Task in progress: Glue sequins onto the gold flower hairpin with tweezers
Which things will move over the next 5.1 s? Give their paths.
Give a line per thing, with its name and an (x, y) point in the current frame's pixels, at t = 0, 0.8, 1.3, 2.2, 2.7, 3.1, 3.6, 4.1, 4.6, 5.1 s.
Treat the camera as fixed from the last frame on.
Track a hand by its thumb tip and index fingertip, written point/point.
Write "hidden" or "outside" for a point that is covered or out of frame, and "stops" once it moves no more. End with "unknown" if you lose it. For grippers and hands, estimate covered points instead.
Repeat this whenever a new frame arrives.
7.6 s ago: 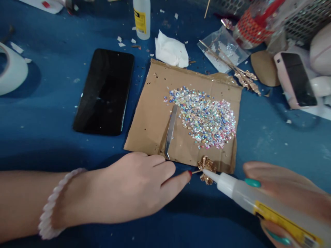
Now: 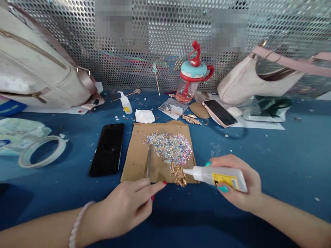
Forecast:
clear glue bottle with yellow label: (218, 177) (213, 174) (216, 176) (211, 134) (213, 128) stops
gold flower hairpin: (177, 176) (177, 175) (177, 175) (178, 176) (175, 175) (176, 175) (169, 161) (147, 145) (135, 148) (133, 150)
left hand: (148, 195)/(165, 184) (147, 196)/(165, 184) (148, 195)/(165, 182) (147, 195)/(162, 185) (149, 195)/(162, 184) (148, 193)/(161, 186) (147, 189)/(152, 187) (143, 167)/(141, 173) (136, 176)/(134, 182) (136, 173)/(133, 180)
right hand: (215, 181)/(211, 169) (210, 179)/(208, 168) (214, 180)/(211, 169) (212, 139)/(213, 131) (211, 131)/(214, 123) (213, 132)/(219, 121) (198, 164)/(195, 160) (154, 188)/(155, 184) (145, 182)/(148, 180) (155, 197)/(149, 188)

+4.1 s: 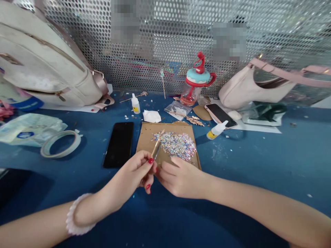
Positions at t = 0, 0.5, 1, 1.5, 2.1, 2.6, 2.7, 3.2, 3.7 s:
gold flower hairpin: (158, 141) (148, 143) (145, 145) (153, 157) (151, 155) (153, 159) (154, 162) stops
curved metal tweezers: (157, 152) (160, 152) (160, 158) (177, 192) (183, 211) (180, 197) stops
left hand: (155, 159)/(153, 164) (150, 166)/(147, 172) (149, 164)/(145, 171) (157, 176)/(149, 180) (158, 176)/(150, 181) (160, 181)/(151, 187) (160, 183)/(152, 189) (160, 198)/(156, 192) (162, 195)/(157, 190)
right hand: (163, 178)/(163, 176) (155, 173)/(157, 172) (165, 186)/(159, 178) (188, 219)/(178, 220) (184, 211)/(165, 194) (176, 177)/(168, 158) (181, 165)/(174, 161) (223, 125)/(217, 126) (210, 104)/(212, 101)

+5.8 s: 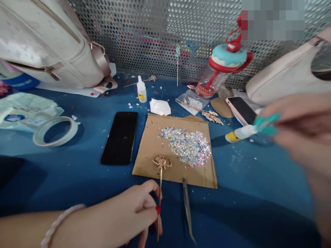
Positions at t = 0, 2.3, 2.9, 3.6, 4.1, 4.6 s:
left hand: (156, 209)/(162, 206) (153, 210)/(159, 205) (152, 210)/(162, 205) (152, 212)/(163, 199) (153, 210)/(163, 197) (156, 208)/(162, 196)
right hand: (268, 113)/(266, 105) (184, 184)/(180, 189) (182, 179)/(178, 182) (182, 177)/(175, 182) (181, 172)/(175, 175) (311, 81)/(290, 79)

